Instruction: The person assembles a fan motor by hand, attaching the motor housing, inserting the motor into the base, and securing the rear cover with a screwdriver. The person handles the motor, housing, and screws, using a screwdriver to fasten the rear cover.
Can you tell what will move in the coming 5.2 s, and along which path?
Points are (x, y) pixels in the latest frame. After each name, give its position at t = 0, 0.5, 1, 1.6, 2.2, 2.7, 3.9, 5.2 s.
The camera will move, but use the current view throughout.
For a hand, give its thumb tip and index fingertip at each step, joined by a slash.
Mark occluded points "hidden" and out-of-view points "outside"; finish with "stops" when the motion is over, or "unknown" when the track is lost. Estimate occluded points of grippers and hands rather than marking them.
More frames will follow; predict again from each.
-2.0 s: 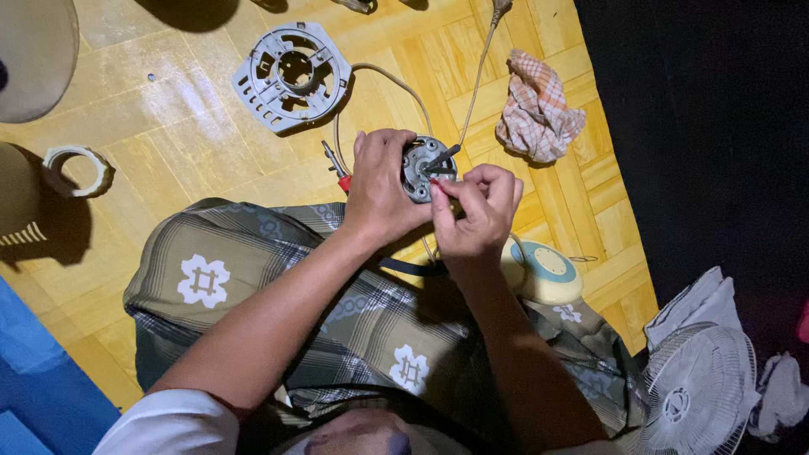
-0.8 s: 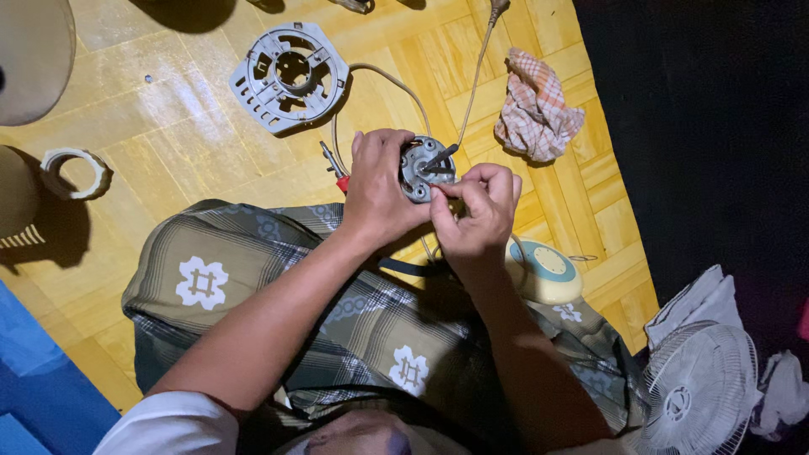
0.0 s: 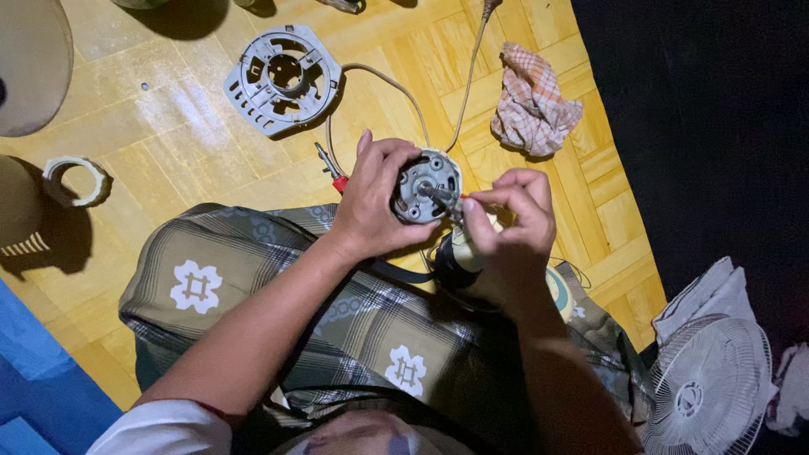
thin needle with red hub: (463, 196) (439, 187) (435, 187) (469, 198) (445, 209) (431, 206) (434, 202) (438, 195)
right hand: (465, 209)/(469, 204) (447, 193)/(449, 178) (442, 190)/(440, 178) (476, 208)/(482, 195) (447, 214)/(458, 205) (429, 215)/(446, 222) (433, 214)/(445, 210) (434, 207)/(447, 203)

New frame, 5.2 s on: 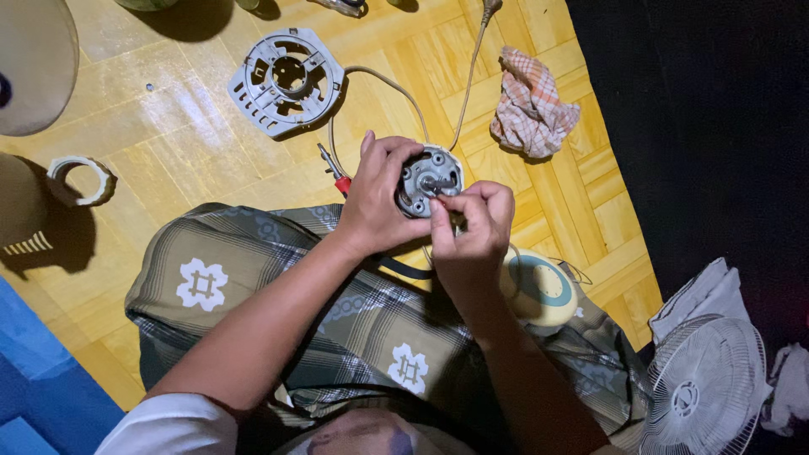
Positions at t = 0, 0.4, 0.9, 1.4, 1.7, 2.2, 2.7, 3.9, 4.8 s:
pink checkered cloth: (532, 107) (532, 107) (532, 107) (532, 107) (532, 107) (532, 107) (532, 107) (532, 107) (511, 111)
thin needle with red hub: (439, 195) (443, 186) (431, 185) (425, 183) (429, 186) (426, 184) (429, 185) (495, 79) hidden
left hand: (441, 217)/(417, 149) (435, 210)/(412, 147) (439, 211)/(410, 145) (436, 206)/(408, 145) (438, 207)/(409, 144) (436, 209)/(409, 145) (436, 205)/(410, 144) (428, 206)/(411, 141) (429, 211)/(412, 146)
right hand: (435, 206)/(448, 202) (448, 192)/(455, 189) (432, 194)/(442, 190) (426, 190)/(438, 190) (430, 192)/(440, 190) (431, 196)/(439, 189) (433, 193)/(442, 187) (507, 83)/(497, 87) (527, 109)/(535, 110)

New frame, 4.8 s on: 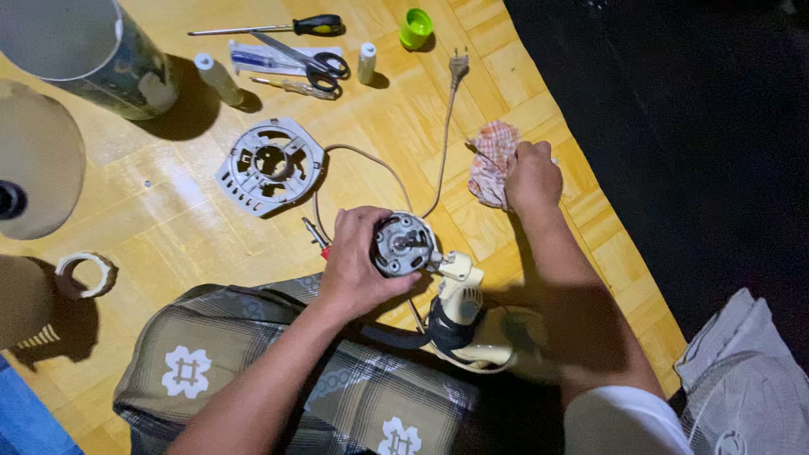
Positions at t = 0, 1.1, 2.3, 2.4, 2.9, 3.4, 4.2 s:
pink checkered cloth: (494, 162) (487, 179) (475, 103) stops
left hand: (411, 278)/(387, 217) (404, 270)/(382, 207) (407, 269)/(377, 209) (413, 268)/(382, 207) (228, 205)/(321, 173) (237, 201)/(321, 178) (290, 191)/(344, 179)
right hand: (510, 157)/(519, 157) (481, 137)/(484, 116) (450, 240)/(452, 217) (437, 276)/(441, 241) (439, 274)/(451, 242) (445, 263)/(458, 231) (438, 286)/(453, 245)

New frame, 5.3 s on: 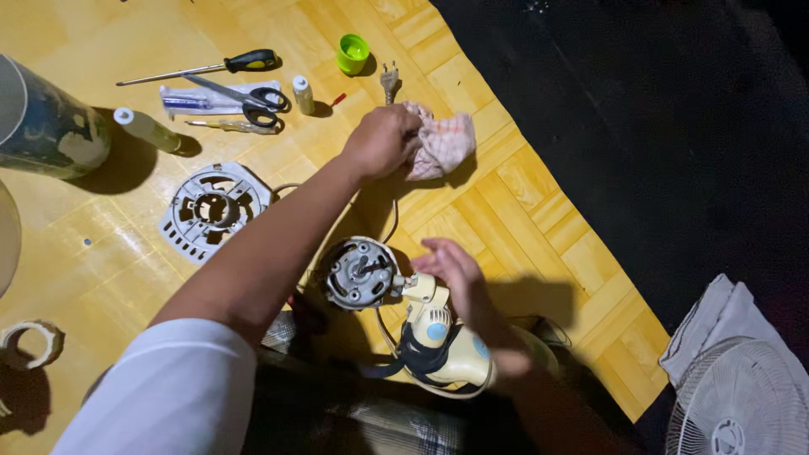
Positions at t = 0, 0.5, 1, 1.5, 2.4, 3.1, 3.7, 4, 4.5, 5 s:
fan motor on cream and blue stand: (360, 274) (360, 274) (360, 274) (360, 274) (370, 233) (365, 243) (378, 248) stops
pink checkered cloth: (439, 143) (473, 108) (565, 129) (443, 188) (358, 187) stops
left hand: (418, 144)/(411, 137) (454, 72)/(478, 60) (541, 139)/(555, 149) (198, 150)/(201, 143) (333, 260)/(331, 245) (326, 227)/(346, 238) (329, 238)/(355, 235) (306, 243)/(304, 216) (304, 242)/(301, 233) (309, 247)/(311, 224)
right hand: (442, 249)/(424, 243) (467, 106)/(481, 81) (577, 124)/(580, 111) (463, 161)/(481, 144) (427, 256)/(431, 234) (423, 267)/(427, 239) (433, 272)/(434, 242) (434, 273)/(439, 239) stops

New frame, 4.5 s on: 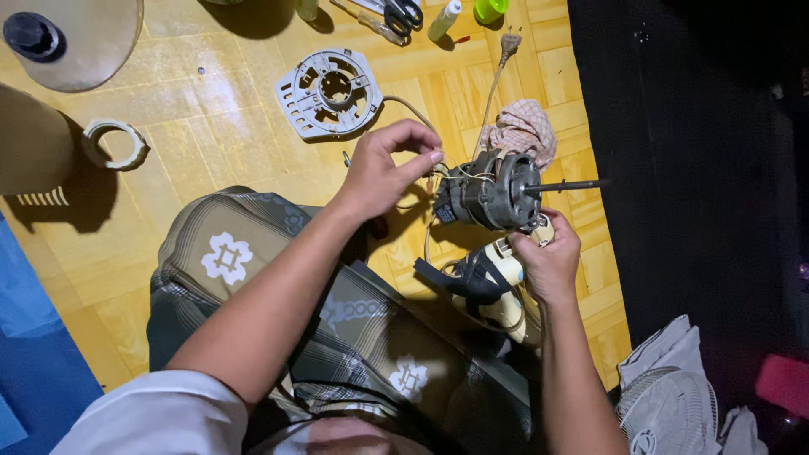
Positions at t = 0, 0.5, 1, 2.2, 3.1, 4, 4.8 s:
fan motor on cream and blue stand: (498, 191) (504, 188) (504, 192) (555, 177) (547, 174) (448, 146) (456, 146)
left hand: (436, 157)/(433, 149) (417, 166)/(427, 146) (449, 181)/(448, 163) (364, 127)/(337, 75) (199, 82)/(164, 47) (405, 151)/(402, 137) (408, 164)/(403, 154)
right hand: (513, 234)/(526, 210) (518, 232)/(529, 211) (518, 237)/(528, 215) (555, 231)/(567, 214) (548, 226)/(562, 209) (477, 188)/(499, 168) (480, 184)/(500, 166)

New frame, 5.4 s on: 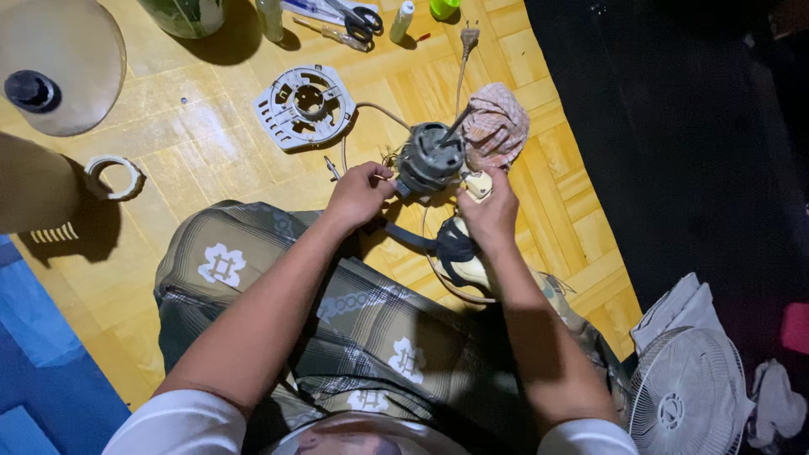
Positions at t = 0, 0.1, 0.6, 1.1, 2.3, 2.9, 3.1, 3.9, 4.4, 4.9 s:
fan motor on cream and blue stand: (430, 158) (424, 163) (395, 169) (400, 164) (409, 146) (465, 42) (461, 2) (489, 17) (451, 14) (464, 17)
pink checkered cloth: (496, 125) (496, 125) (496, 125) (496, 125) (474, 240) (543, 209) (596, 221) (518, 117) (504, 166) (534, 177)
left hand: (393, 185)/(387, 179) (390, 185)/(383, 180) (368, 185)/(365, 176) (371, 180)/(371, 170) (471, 186)/(468, 195) (527, 125)/(512, 127) (533, 89)/(517, 89) (511, 136)/(513, 119) (515, 93)/(499, 96) (517, 107)/(507, 103)
right hand: (460, 189)/(480, 171) (454, 197)/(474, 175) (423, 216)/(447, 186) (425, 209)/(444, 187) (493, 259)/(490, 226) (548, 252)/(547, 233) (601, 214)/(612, 196) (526, 126)/(531, 101) (434, 224)/(443, 213) (527, 196)/(535, 177)

